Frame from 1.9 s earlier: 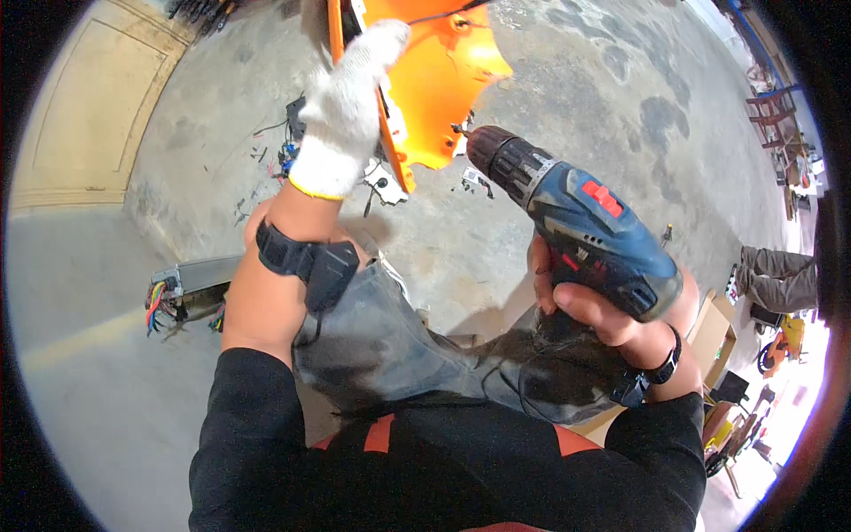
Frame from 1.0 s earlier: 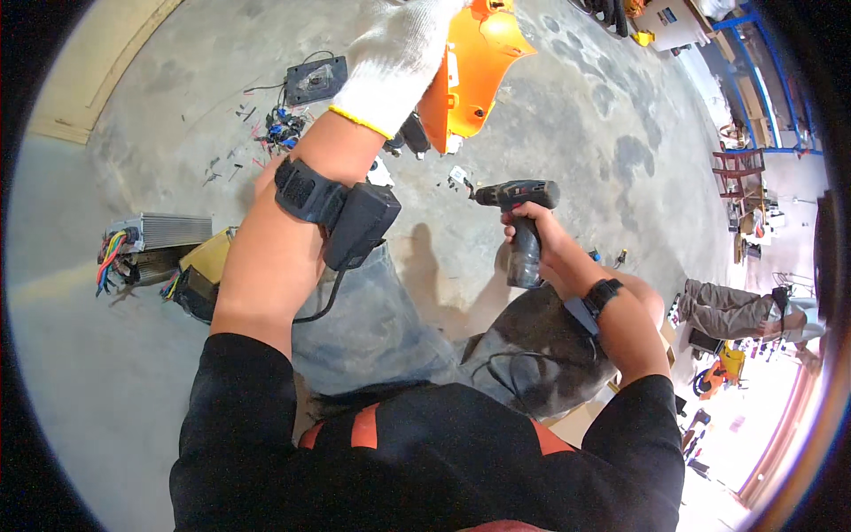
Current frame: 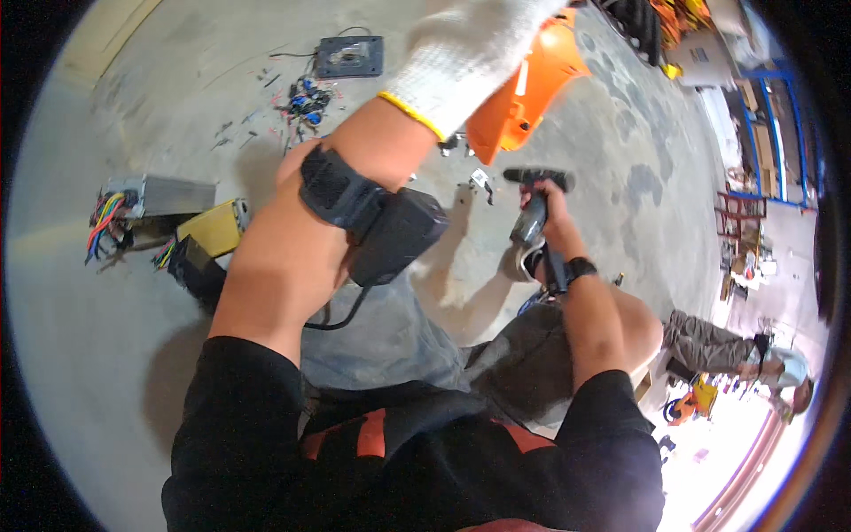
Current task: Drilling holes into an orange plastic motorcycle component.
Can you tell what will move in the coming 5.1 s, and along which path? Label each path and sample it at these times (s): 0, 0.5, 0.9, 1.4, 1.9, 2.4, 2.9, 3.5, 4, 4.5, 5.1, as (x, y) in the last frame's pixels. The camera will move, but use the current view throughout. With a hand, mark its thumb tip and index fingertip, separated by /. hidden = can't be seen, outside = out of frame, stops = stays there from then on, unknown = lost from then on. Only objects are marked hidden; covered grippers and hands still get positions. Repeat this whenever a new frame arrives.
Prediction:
orange plastic motorcycle panel: (529, 82) (529, 49) (478, 18) (430, 33) (395, 78) (419, 67) (428, 68) (491, 55) (502, 45) outside (627, 70)
blue cordless drill: (536, 193) (742, 372) (600, 367) (546, 312) (539, 303) (539, 303) (539, 303) (539, 303) (539, 303) (539, 303) hidden
white lamp unit with black cable: hidden (472, 37) (395, 6) (334, 1) (283, 30) (296, 16) outside (378, 5) (401, 19) (515, 44) (555, 42)
small yellow and black switch: hidden (530, 125) (479, 105) (469, 94) (483, 80) (527, 82) (522, 80) (558, 88) (570, 102) hidden hidden
left hand: outside outside outside outside outside outside outside outside outside outside (628, 29)/outside
right hand: (536, 183)/(524, 186) (719, 373)/(732, 354) (548, 362)/(584, 340) (514, 324)/(541, 313) (500, 242)/(502, 237) (412, 160)/(409, 153) (444, 208)/(448, 210) (447, 213)/(448, 205) (472, 191)/(478, 189) (589, 45)/(572, 20) (571, 85)/(526, 61)

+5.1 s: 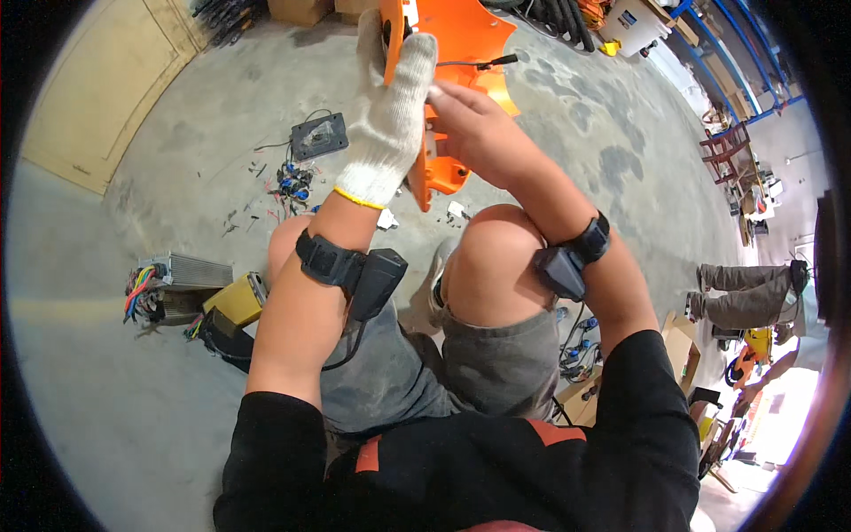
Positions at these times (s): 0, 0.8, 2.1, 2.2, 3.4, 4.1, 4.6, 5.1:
orange plastic motorcycle panel: (459, 60) (318, 72) (412, 29) (418, 31) (548, 80) (551, 65) (559, 91) (569, 103)
white lamp unit with black cable: (445, 57) (476, 53) hidden hidden (418, 182) stops
small yellow and black switch: hidden (393, 87) (497, 102) (501, 107) (545, 149) (539, 128) hidden hidden
left hand: (424, 36)/(382, 11) (235, 62)/(266, 38) (323, 18)/outside (336, 16)/outside (480, 55)/(495, 75) (491, 59)/(556, 83) (522, 100)/(543, 125) (507, 121)/(499, 105)
right hand: (428, 93)/(403, 92) (472, 73)/(474, 65) (578, 81)/(567, 60) (563, 90)/(553, 61) (591, 98)/(565, 85) (594, 89)/(568, 70) (604, 104)/(579, 93) (570, 103)/(559, 100)

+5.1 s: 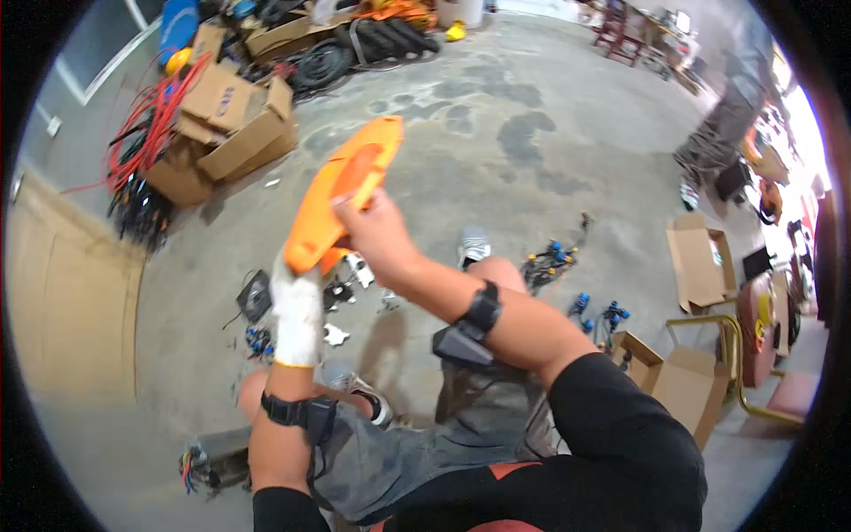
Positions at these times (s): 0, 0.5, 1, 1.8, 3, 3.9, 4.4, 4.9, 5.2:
orange plastic motorcycle panel: (343, 186) (395, 138) (386, 149) (321, 165) (256, 185) (279, 187) (282, 195) (284, 198) (303, 187)
blue cordless drill: hidden hidden (550, 366) (534, 334) (333, 230) (319, 237) (327, 237) (324, 239) (320, 244)
left hand: (302, 251)/(298, 236) (351, 197)/(358, 184) (366, 183)/(382, 173) (303, 201)/(315, 200) (251, 219)/(273, 203) (266, 213)/(277, 207) (276, 217)/(287, 208) (266, 217)/(280, 211) (298, 242)/(295, 234)
right hand: (329, 197)/(330, 194) (370, 153)/(372, 152) (579, 352)/(589, 354) (526, 348)/(545, 328) (365, 265)/(346, 234) (347, 257)/(329, 236) (352, 254)/(338, 230) (350, 259)/(333, 230) (351, 267)/(337, 253)

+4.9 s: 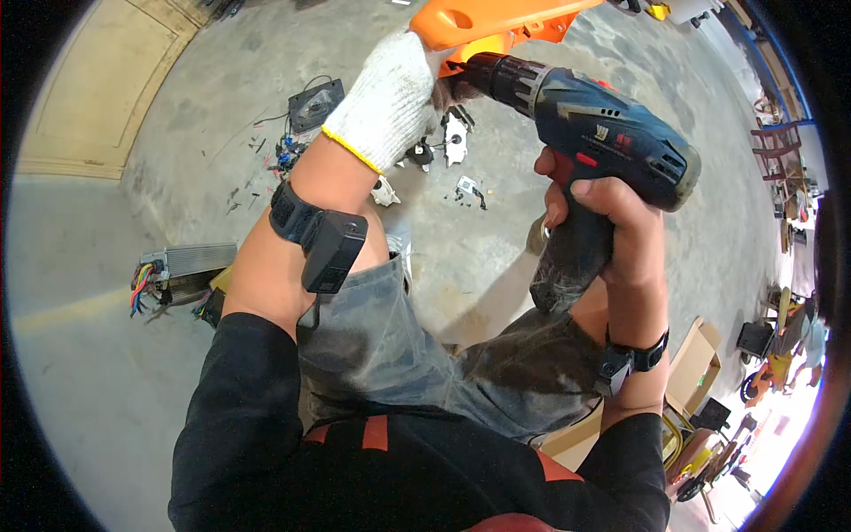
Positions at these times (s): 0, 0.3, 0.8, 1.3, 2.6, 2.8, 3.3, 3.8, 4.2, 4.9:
orange plastic motorcycle panel: (495, 21) (506, 26) (528, 34) (515, 31) (524, 30) (514, 30) (507, 29) (501, 21) (491, 14) (495, 16)
blue cordless drill: (601, 146) (598, 150) (607, 153) (611, 152) (611, 155) (606, 153) (609, 144) (613, 150) (621, 147) (639, 146)
left hand: (456, 25)/(464, 31) (450, 82)/(451, 69) (451, 79)/(453, 75) (448, 58)/(459, 52) (454, 39)/(461, 45) (451, 37)/(463, 53) (461, 44)/(460, 24) (448, 34)/(454, 29) (446, 31)/(454, 25) (459, 50)/(462, 48)
right hand: (584, 186)/(564, 120) (575, 196)/(553, 153) (586, 187)/(565, 164) (582, 181)/(562, 164) (578, 192)/(560, 180) (580, 196)/(552, 141) (596, 182)/(563, 133) (601, 194)/(571, 134) (604, 187)/(573, 125) (621, 182)/(585, 131)

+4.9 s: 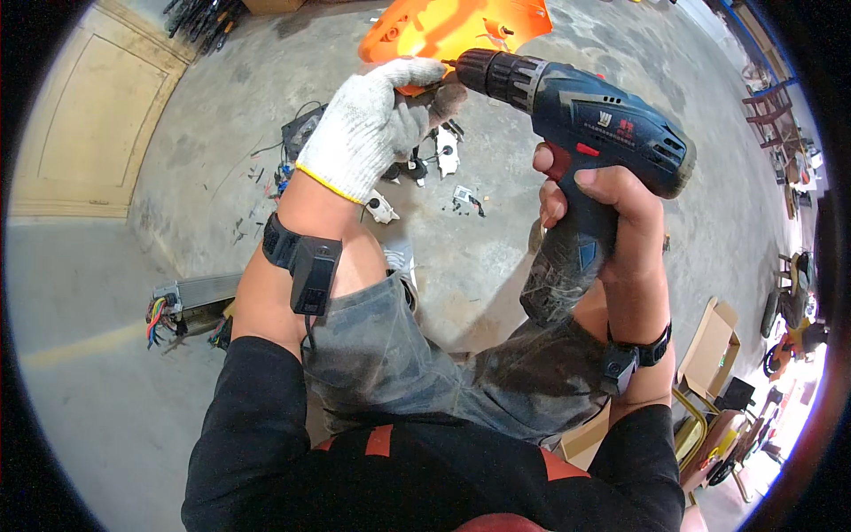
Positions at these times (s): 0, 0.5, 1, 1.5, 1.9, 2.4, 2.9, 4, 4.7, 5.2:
orange plastic motorcycle panel: (455, 29) (498, 28) (536, 82) (533, 90) (569, 52) (599, 56) (711, 130) (688, 80) outside outside
blue cordless drill: (596, 136) (705, 125) (673, 135) (665, 141) (689, 153) (675, 188) (690, 210) (704, 164) (628, 130) (676, 134)
left hand: (425, 68)/(428, 65) (424, 74)/(440, 83) (429, 111)/(414, 136) (395, 132)/(371, 161) (428, 110)/(455, 101) (477, 145)/(475, 159) (486, 166)/(478, 169) (508, 174)/(518, 138) (577, 109)/(558, 79) (471, 49)/(455, 7)
right hand: (589, 174)/(550, 129) (696, 98)/(693, 85) (650, 93)/(655, 89) (640, 103)/(643, 100) (687, 114)/(683, 115) (717, 144)/(709, 132) (729, 156)/(723, 155) (708, 133)/(710, 141) (639, 100)/(611, 82) (653, 99)/(663, 106)

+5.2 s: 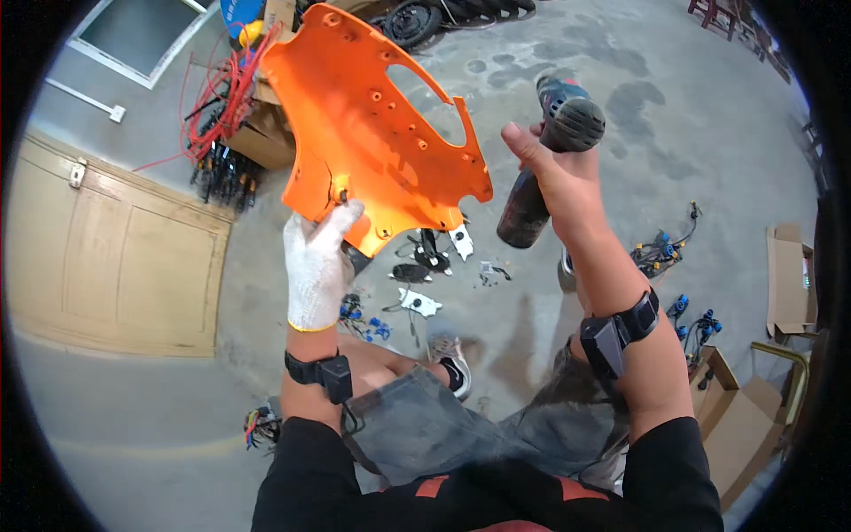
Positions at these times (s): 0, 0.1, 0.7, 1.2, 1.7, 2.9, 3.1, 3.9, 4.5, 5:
orange plastic motorcycle panel: (372, 133) (388, 158) (423, 179) (423, 164) (301, 162) (303, 170) (291, 179) (269, 183) (279, 169) (283, 165)
blue cordless drill: (558, 133) (555, 135) (533, 147) (524, 144) (492, 171) (462, 202) (463, 198) (456, 205) (456, 214) (460, 213)
left hand: (354, 200)/(340, 172) (356, 211)/(349, 184) (328, 178)/(374, 163) (444, 216)/(448, 217) (337, 164)/(361, 158) (332, 166)/(349, 158) (334, 168)/(352, 162) (347, 172)/(354, 178) (340, 169)/(341, 157) (331, 171)/(337, 161)
right hand: (503, 130)/(543, 115) (493, 143)/(550, 101) (492, 175)/(491, 148) (483, 162)/(493, 147) (484, 203)/(468, 181) (460, 232)/(443, 220) (461, 229)/(445, 223) (448, 244)/(437, 237) (447, 248)/(441, 246) (454, 250)/(446, 249)

